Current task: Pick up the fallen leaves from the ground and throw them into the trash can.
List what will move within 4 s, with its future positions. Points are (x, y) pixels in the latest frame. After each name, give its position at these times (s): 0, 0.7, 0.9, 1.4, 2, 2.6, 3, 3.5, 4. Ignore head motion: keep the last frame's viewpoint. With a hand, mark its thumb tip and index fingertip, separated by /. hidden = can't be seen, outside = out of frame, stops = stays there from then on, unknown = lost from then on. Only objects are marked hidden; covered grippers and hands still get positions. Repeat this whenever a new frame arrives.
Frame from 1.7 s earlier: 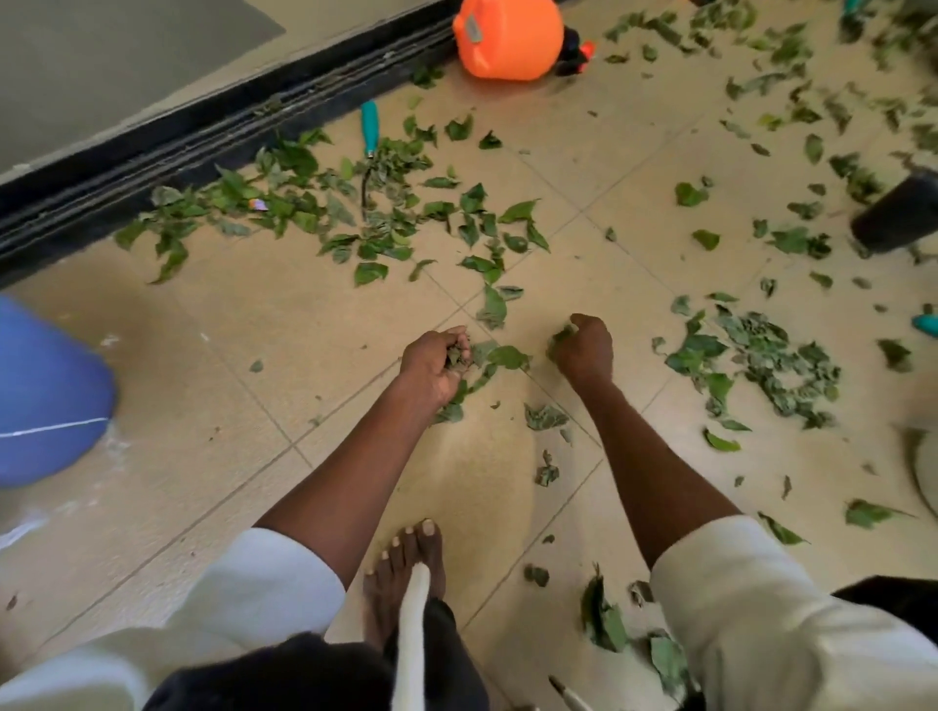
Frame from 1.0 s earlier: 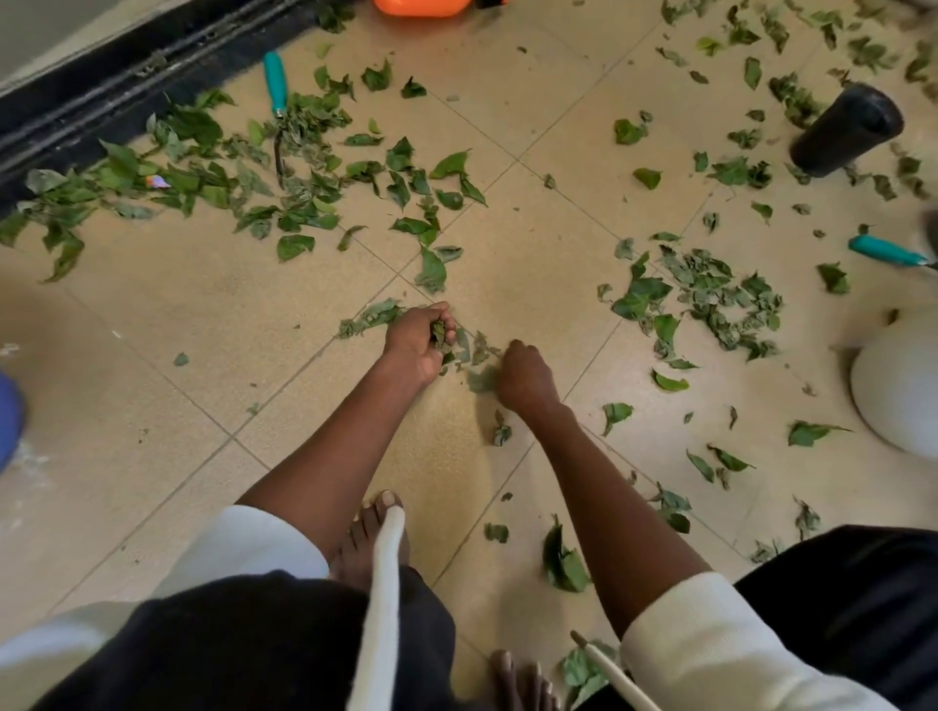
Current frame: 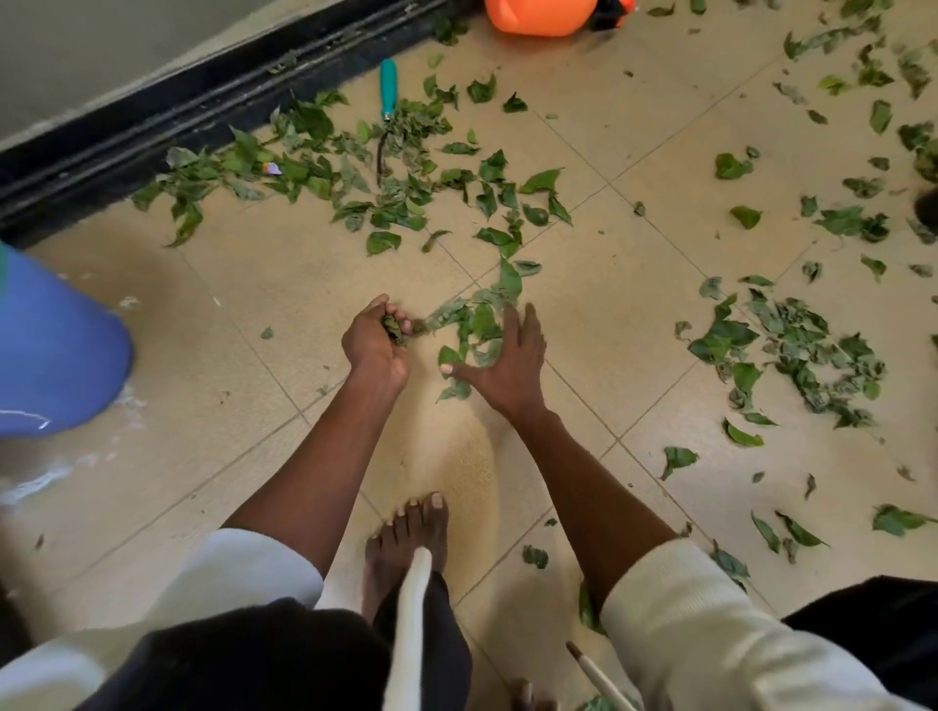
bunch of green leaves: (393, 327) (381, 340) (398, 338) (434, 342) (425, 339) (397, 323) (343, 328) (350, 338) (397, 333)
left hand: (390, 314)/(391, 301) (376, 323)/(380, 313) (394, 319)/(399, 308) (436, 323)/(445, 311) (441, 315)/(439, 309) (400, 314)/(403, 299) (343, 316)/(344, 302) (351, 328)/(352, 316) (406, 319)/(404, 310)
right hand: (441, 366)/(510, 310) (457, 339)/(450, 321) (487, 382)/(443, 340) (503, 330)/(490, 322) (440, 333)/(428, 341) (408, 391)/(468, 333) (373, 341)/(374, 293) (436, 372)/(403, 344) (455, 317)/(453, 296)

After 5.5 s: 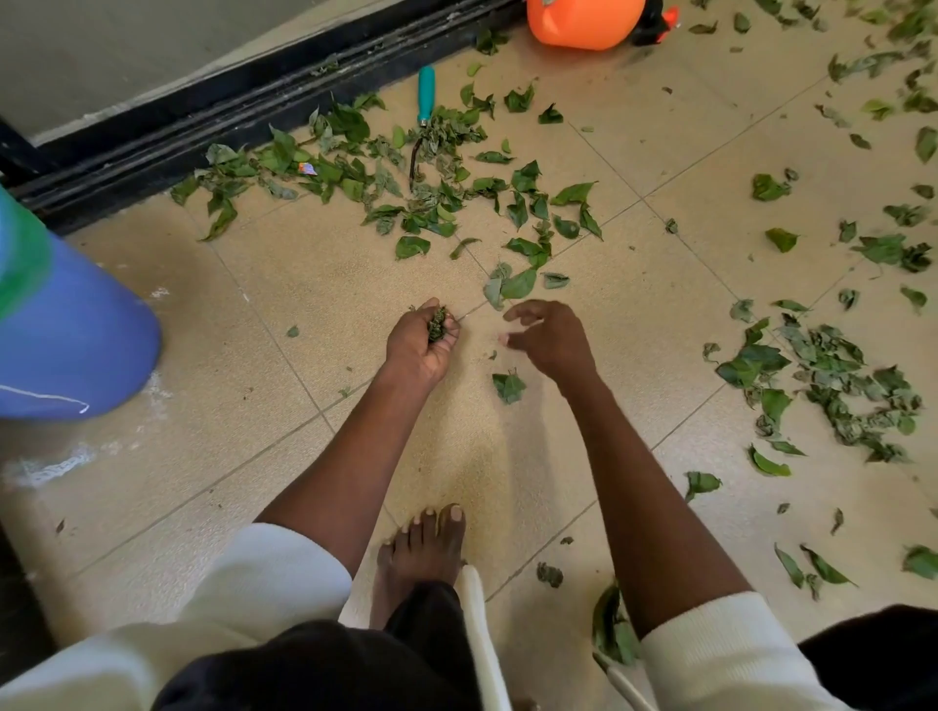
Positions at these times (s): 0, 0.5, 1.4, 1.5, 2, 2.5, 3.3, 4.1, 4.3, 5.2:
bunch of green leaves: (435, 324) (435, 333) (433, 321) (434, 320) (432, 322) (440, 317) (460, 292) (468, 274) (465, 276) (525, 99)
left hand: (439, 318)/(440, 306) (440, 325)/(444, 314) (438, 307)/(440, 299) (438, 307)/(441, 299) (436, 310)/(438, 301) (444, 304)/(446, 296) (465, 280)/(467, 272) (468, 254)/(473, 251) (475, 248)/(478, 253) (544, 71)/(548, 89)
right hand: (499, 339)/(507, 313) (518, 384)/(503, 379) (489, 312)/(480, 306) (497, 315)/(480, 309) (484, 348)/(475, 341) (559, 297)/(546, 281) (524, 248)/(531, 237) (482, 284)/(480, 267) (468, 280)/(481, 264) (536, 106)/(526, 91)

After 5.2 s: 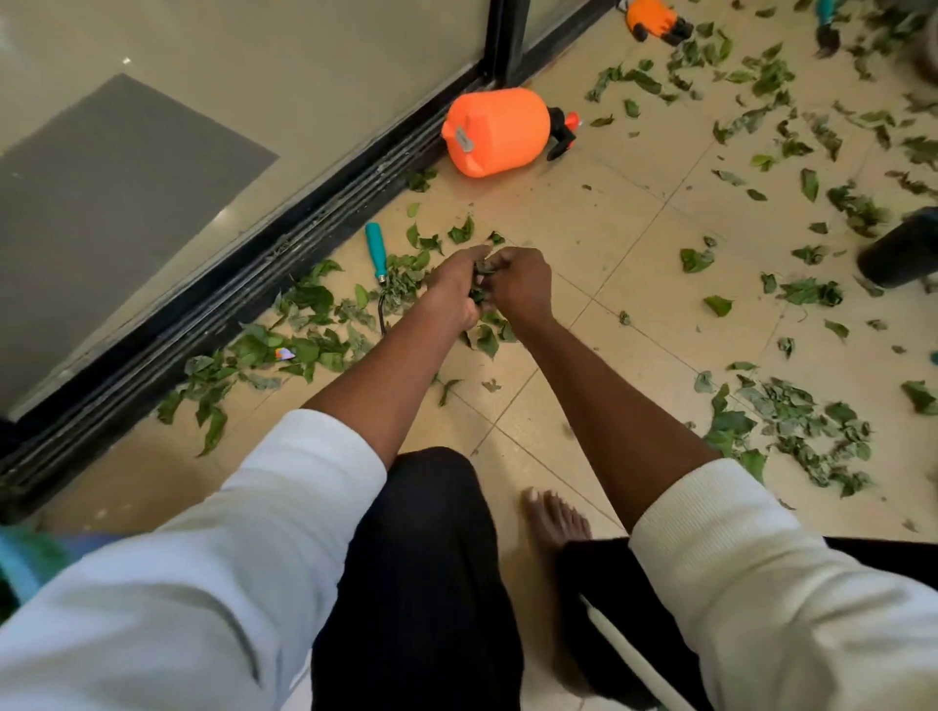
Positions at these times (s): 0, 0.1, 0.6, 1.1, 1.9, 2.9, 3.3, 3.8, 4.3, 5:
bunch of green leaves: (481, 279) (488, 286) (488, 319) (484, 294) (490, 286) (454, 298) (426, 292) (411, 290) (398, 292) (355, 293)
left hand: (492, 253)/(498, 263) (497, 264)/(505, 268) (498, 308)/(502, 304) (498, 279)/(493, 280) (498, 266)/(503, 273) (466, 293)/(465, 285) (432, 288)/(428, 280) (419, 282)/(413, 273) (405, 284)/(395, 277) (361, 288)/(351, 279)
right hand: (492, 283)/(482, 277) (501, 285)/(490, 282) (493, 314)/(500, 302) (529, 367)/(510, 316) (504, 298)/(506, 285) (463, 305)/(472, 297) (471, 374)/(472, 338) (491, 307)/(492, 316) (485, 324)/(486, 296) (415, 338)/(414, 330)

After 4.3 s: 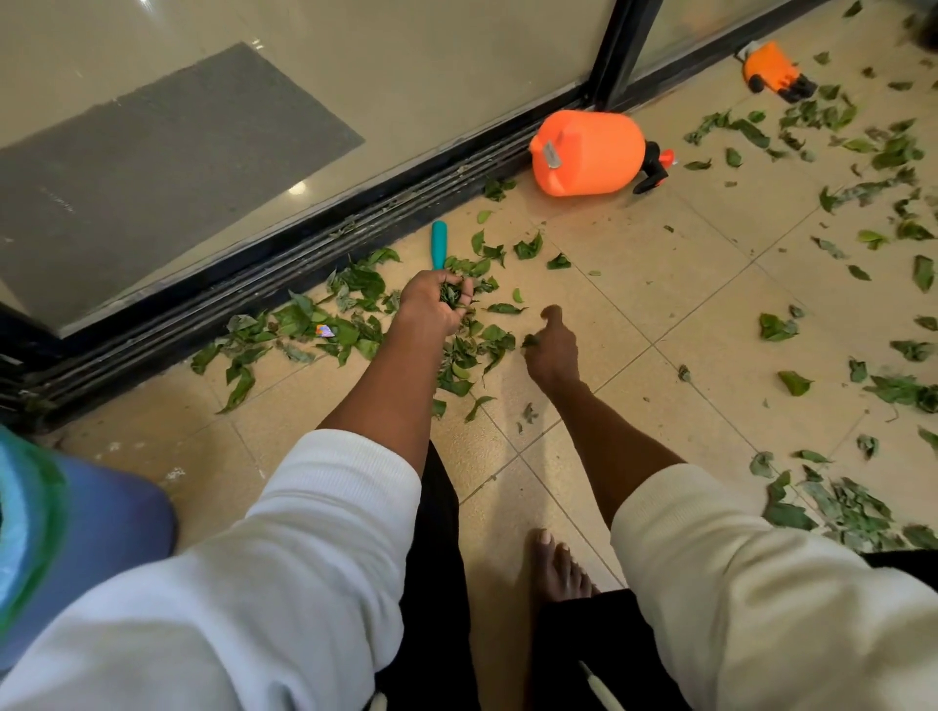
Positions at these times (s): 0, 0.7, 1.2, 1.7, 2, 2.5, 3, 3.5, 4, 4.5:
bunch of green leaves: (450, 295) (405, 287) (364, 289) (354, 296) (378, 281) (329, 249) outside outside stops
left hand: (459, 286)/(451, 278) (414, 281)/(407, 270) (372, 284)/(366, 271) (359, 293)/(357, 284) (373, 280)/(394, 272) (321, 221)/(340, 230) outside outside (181, 302)/(181, 310) (291, 318)/(301, 328)
right hand: (531, 347)/(539, 318) (457, 345)/(457, 337) (432, 404)/(426, 406) (458, 350)/(456, 340) (392, 313)/(385, 292) (330, 289)/(330, 274) outside outside (260, 304)/(251, 306) (381, 391)/(387, 386)

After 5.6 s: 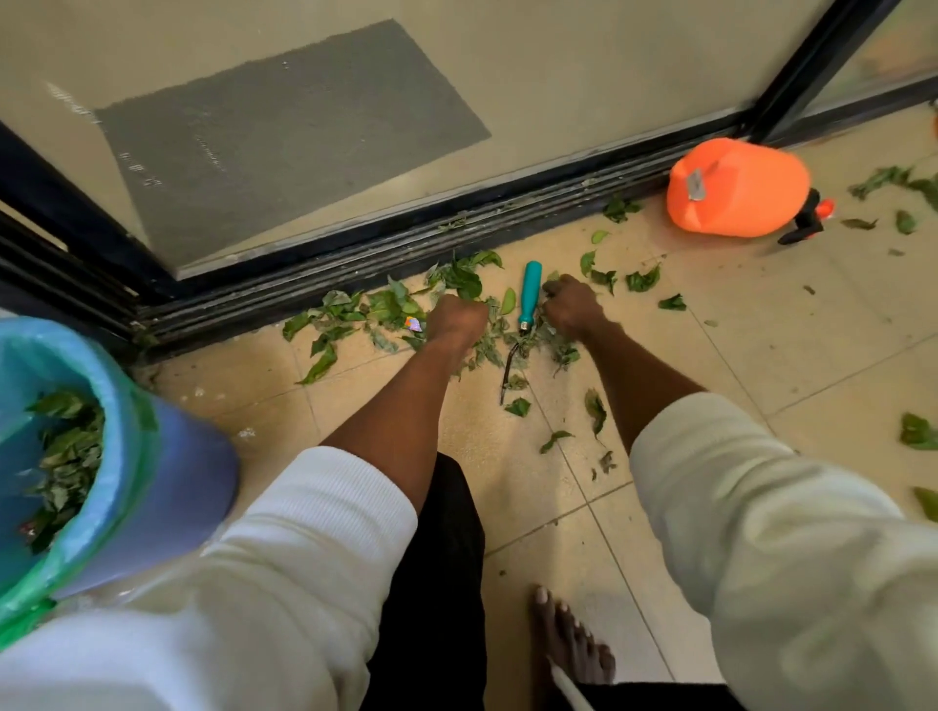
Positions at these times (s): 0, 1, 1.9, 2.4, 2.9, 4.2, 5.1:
bunch of wilted grey-green leaves: (548, 331) (555, 416) (535, 421) (574, 442) (583, 460) (595, 507) (607, 524)
teal-handled hand weeder: (523, 327) (523, 327) (523, 327) (525, 349) stops
left hand: (479, 311)/(476, 319) (548, 344)/(535, 331) (490, 328)/(479, 332) (501, 341)/(491, 338) (528, 355)/(513, 339) (561, 531)/(548, 442) (595, 560)/(561, 434)
right hand: (546, 302)/(546, 291) (613, 423)/(617, 401) (499, 387)/(521, 347) (536, 433)/(535, 428) (524, 471)/(518, 451) (599, 490)/(581, 418) (587, 538)/(588, 425)

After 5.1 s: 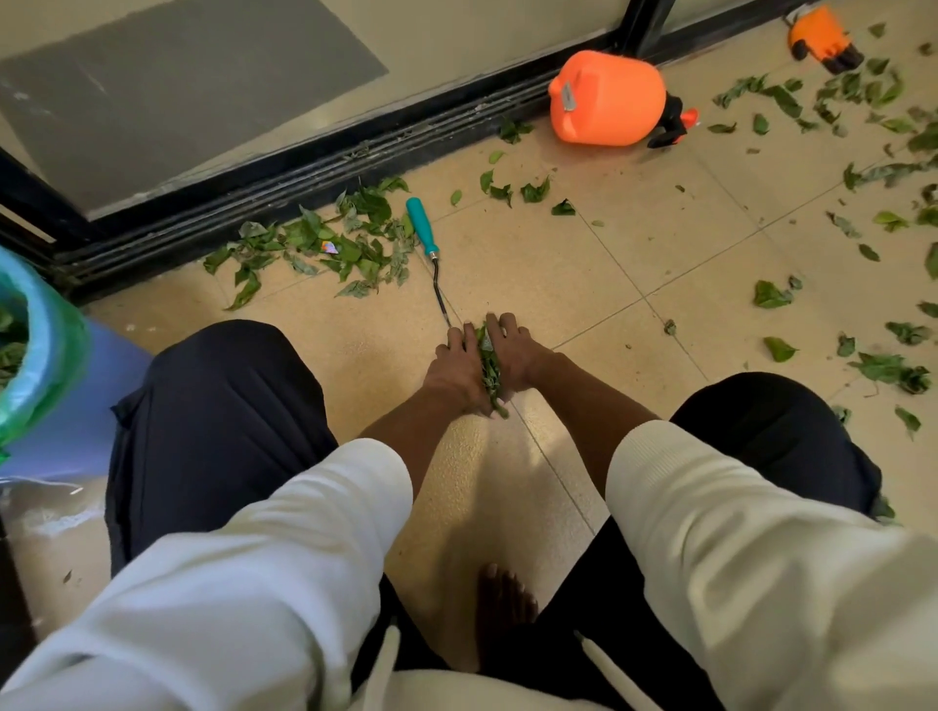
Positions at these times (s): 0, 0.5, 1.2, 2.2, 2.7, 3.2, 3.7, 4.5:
bunch of wilted grey-green leaves: (490, 367) (481, 369) (462, 363) (405, 341) stops
left hand: (502, 418)/(466, 323) (488, 402)/(473, 352) (456, 379)/(461, 361) (398, 344)/(407, 326) (406, 340)/(411, 320) (398, 334)/(403, 317) (398, 329)/(414, 321) (383, 282)/(426, 299)
right hand: (497, 406)/(491, 315) (484, 380)/(482, 347) (469, 359)/(463, 363) (427, 341)/(403, 333) (422, 329)/(415, 322) (418, 332)/(411, 334) (388, 294)/(385, 281) (419, 315)/(409, 308)

